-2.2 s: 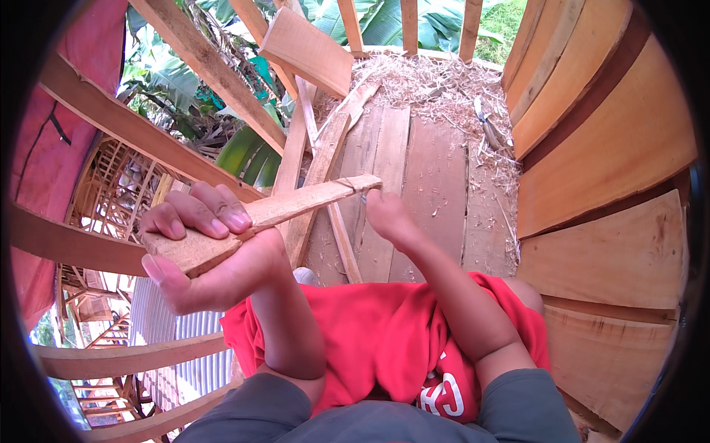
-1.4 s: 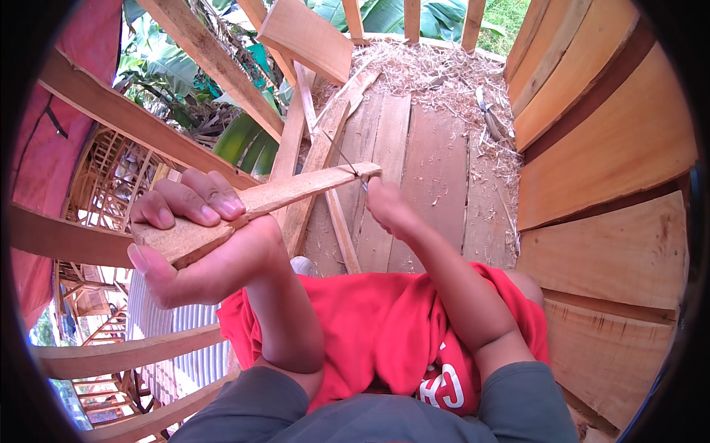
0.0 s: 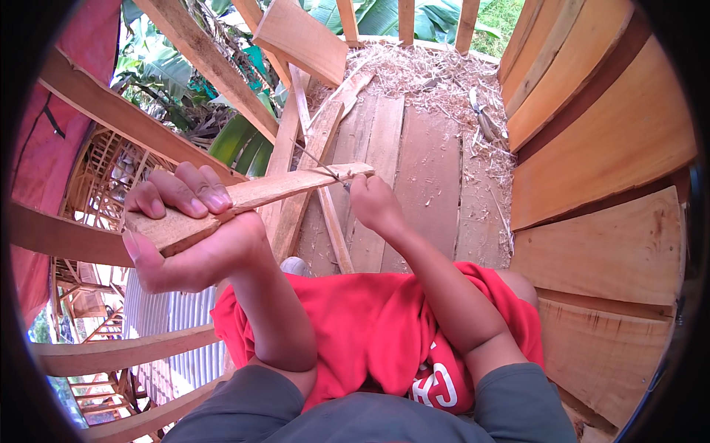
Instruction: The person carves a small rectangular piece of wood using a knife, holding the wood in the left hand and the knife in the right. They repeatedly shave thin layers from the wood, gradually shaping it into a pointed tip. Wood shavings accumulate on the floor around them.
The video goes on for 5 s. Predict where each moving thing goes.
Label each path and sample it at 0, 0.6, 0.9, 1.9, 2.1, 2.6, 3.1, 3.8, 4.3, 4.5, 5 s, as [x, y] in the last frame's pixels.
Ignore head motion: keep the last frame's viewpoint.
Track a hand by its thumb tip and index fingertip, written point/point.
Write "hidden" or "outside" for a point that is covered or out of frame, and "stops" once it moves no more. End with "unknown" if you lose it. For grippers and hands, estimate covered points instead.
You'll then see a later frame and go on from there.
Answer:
flat tapered wooden stick: [261, 192] [256, 195] [264, 191] [232, 195] [228, 201] [227, 199] [239, 210] [223, 219] [226, 219] [228, 216] [231, 212]
small carving knife: [333, 174] [318, 182] [345, 180] [385, 159] [368, 152] [357, 165] [363, 164] stops
left hand: [117, 241]/[157, 199] [117, 246]/[157, 201] [130, 248]/[165, 210] [130, 252]/[165, 211] [116, 249]/[149, 215] [112, 232]/[150, 208] [125, 232]/[163, 211] [129, 230]/[167, 209] [129, 228]/[167, 208] [127, 227]/[166, 205] [127, 220]/[162, 205]
right hand: [360, 178]/[357, 200] [352, 174]/[350, 206] [369, 178]/[363, 202] [394, 163]/[402, 186] [379, 161]/[382, 187] [368, 182]/[379, 213] [369, 183]/[380, 214] [368, 186]/[378, 211] [373, 187]/[380, 209] [375, 184]/[382, 203] [382, 180]/[394, 187]

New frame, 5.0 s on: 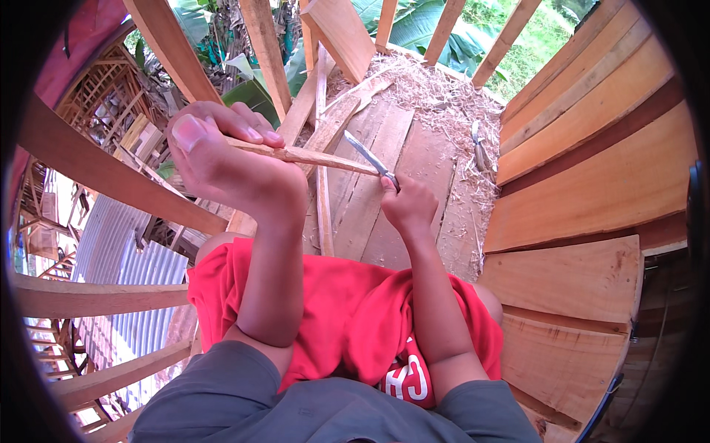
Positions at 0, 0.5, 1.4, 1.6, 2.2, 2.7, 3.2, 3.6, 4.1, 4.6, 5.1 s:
flat tapered wooden stick: [300, 155] [303, 149] [384, 178] [371, 168] [369, 170] [361, 168] [353, 164] [354, 158] [353, 160] [346, 154] [351, 154]
small carving knife: [375, 163] [366, 156] [373, 160] [383, 154] [372, 156] [368, 150] [367, 153] [380, 153] [370, 159] [355, 151] [352, 150]
left hand: [173, 124]/[216, 125] [177, 111]/[223, 121] [220, 143]/[317, 172] [204, 126]/[293, 151] [205, 129]/[299, 151] [200, 126]/[296, 150] [208, 118]/[302, 141] [209, 111]/[303, 137] [196, 118]/[290, 141] [196, 105]/[273, 124] [197, 111]/[263, 112]
right hand: [388, 178]/[395, 187] [377, 176]/[373, 199] [386, 175]/[385, 209] [386, 173]/[385, 208] [385, 170]/[384, 204] [381, 171]/[379, 201] [383, 166]/[380, 193] [386, 168]/[383, 195] [380, 173]/[373, 197] [377, 172]/[370, 197] [375, 165]/[376, 199]

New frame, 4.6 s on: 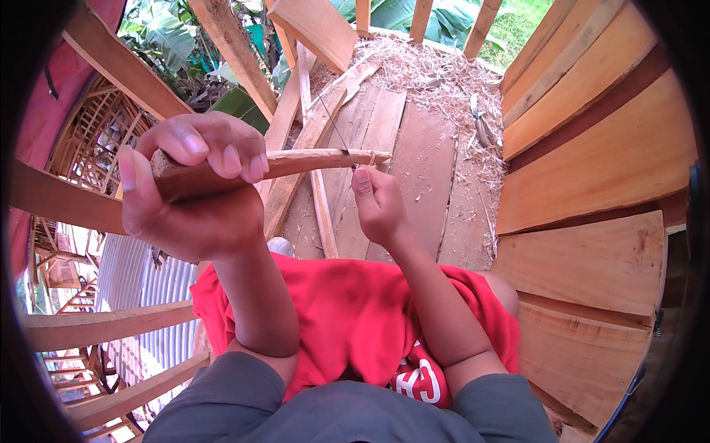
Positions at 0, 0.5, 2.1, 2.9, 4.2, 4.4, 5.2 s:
flat tapered wooden stick: [283, 163] [295, 159] [298, 149] [308, 150] [300, 153] [296, 154] [350, 148]
small carving knife: [343, 143] [337, 142] [394, 154] [364, 143] [327, 145] [335, 143] [385, 131]
left hand: [122, 152]/[190, 151] [121, 158]/[180, 141] [115, 153]/[173, 151] [120, 165]/[191, 177] [114, 169]/[175, 206] [113, 171]/[182, 186] [206, 50]/[260, 116]
right hand: [368, 162]/[366, 189] [363, 155]/[370, 191] [399, 158]/[402, 178] [375, 158]/[379, 190] [360, 160]/[365, 185] [360, 158]/[363, 184] [387, 145]/[385, 175]

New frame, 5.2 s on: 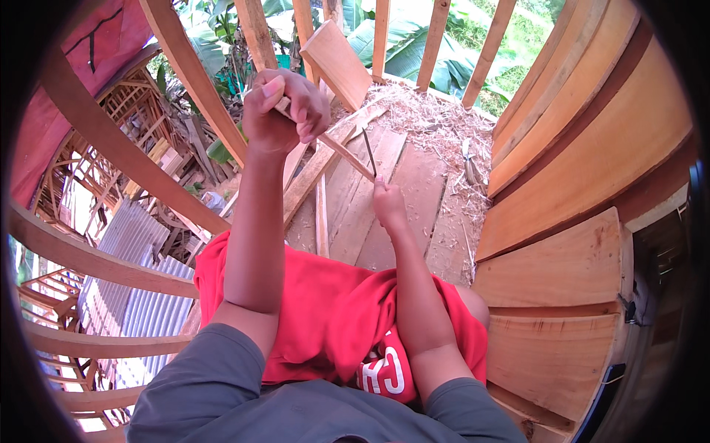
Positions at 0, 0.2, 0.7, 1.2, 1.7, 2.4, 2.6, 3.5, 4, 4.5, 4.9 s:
flat tapered wooden stick: [333, 144] [343, 119] [346, 102] [358, 107] [366, 108] [370, 110] [361, 110] [367, 110] [355, 110] [360, 112] [367, 112]
small carving knife: [372, 161] [369, 141] [366, 133] [380, 142] [387, 141] [390, 160] [412, 140] [395, 155] [400, 141] [385, 145] [400, 143]
left hand: [269, 81]/[289, 121] [309, 40]/[328, 76] [327, 10]/[346, 37] [356, 9]/[371, 36] [373, 11]/[387, 42] [370, 13]/[386, 43] [370, 13]/[384, 43] [371, 14]/[380, 47] [353, 14]/[363, 48] [360, 18]/[370, 53] [363, 18]/[373, 54]
right hand: [372, 171]/[370, 197] [377, 165]/[374, 193] [377, 160]/[372, 182] [386, 159]/[380, 183] [395, 156]/[385, 180] [392, 163]/[380, 180] [402, 161]/[388, 177] [393, 165]/[381, 183] [392, 164]/[382, 179] [392, 165]/[384, 188] [390, 165]/[381, 189]

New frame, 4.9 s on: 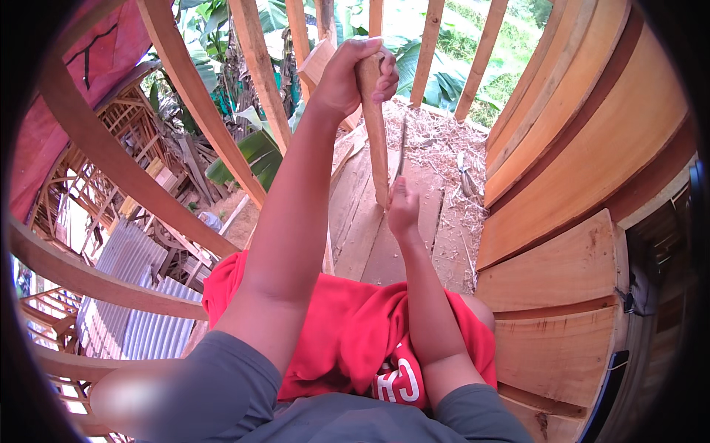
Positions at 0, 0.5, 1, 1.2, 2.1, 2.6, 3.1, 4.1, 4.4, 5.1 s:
flat tapered wooden stick: [375, 130] [369, 135] [369, 136] [364, 133] [358, 136] [374, 130] [400, 127] [393, 129] [382, 128] [397, 130]
small carving knife: [402, 159] [398, 162] [386, 165] [389, 200] [371, 173] [386, 176] [398, 151] [401, 149] [405, 147] [394, 157]
left hand: [370, 37]/[379, 74] [378, 47]/[387, 82] [368, 44]/[378, 81] [344, 42]/[356, 76] [308, 52]/[321, 89] [343, 37]/[362, 69] [389, 33]/[405, 58] [393, 35]/[404, 59] [377, 35]/[390, 60] [387, 38]/[404, 68]
right hand: [392, 181]/[384, 205] [394, 183]/[384, 203] [391, 183]/[384, 201] [394, 200]/[400, 214] [379, 187]/[380, 210] [386, 185]/[379, 202] [395, 173]/[390, 187] [401, 170]/[397, 184] [402, 169]/[398, 182] [391, 177]/[392, 190]

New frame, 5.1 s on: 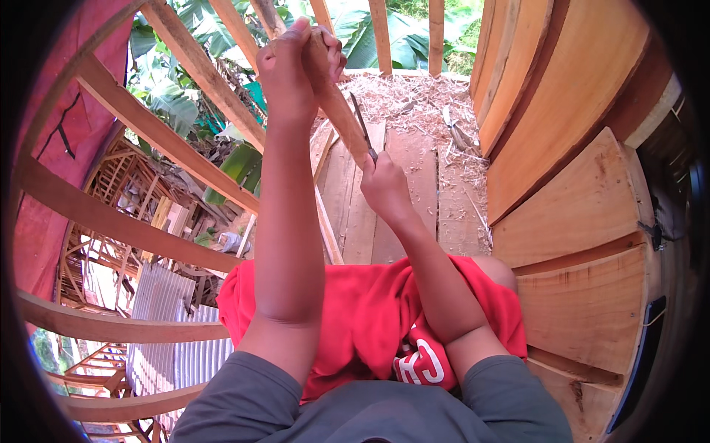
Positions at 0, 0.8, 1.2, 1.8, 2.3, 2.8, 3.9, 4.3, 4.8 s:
flat tapered wooden stick: [338, 109] [332, 112] [330, 118] [328, 116] [338, 118] [321, 120] stops
small carving knife: [365, 133] [363, 136] [375, 126] [361, 139] [372, 153] [364, 139] [362, 147] [363, 148] [362, 154]
left hand: [294, 24]/[325, 45] [290, 32]/[319, 53] [290, 33]/[319, 56] [276, 41]/[306, 58] [282, 39]/[311, 61] [263, 48]/[295, 66] [283, 48]/[312, 68] [269, 53]/[302, 73] [245, 56]/[276, 81]

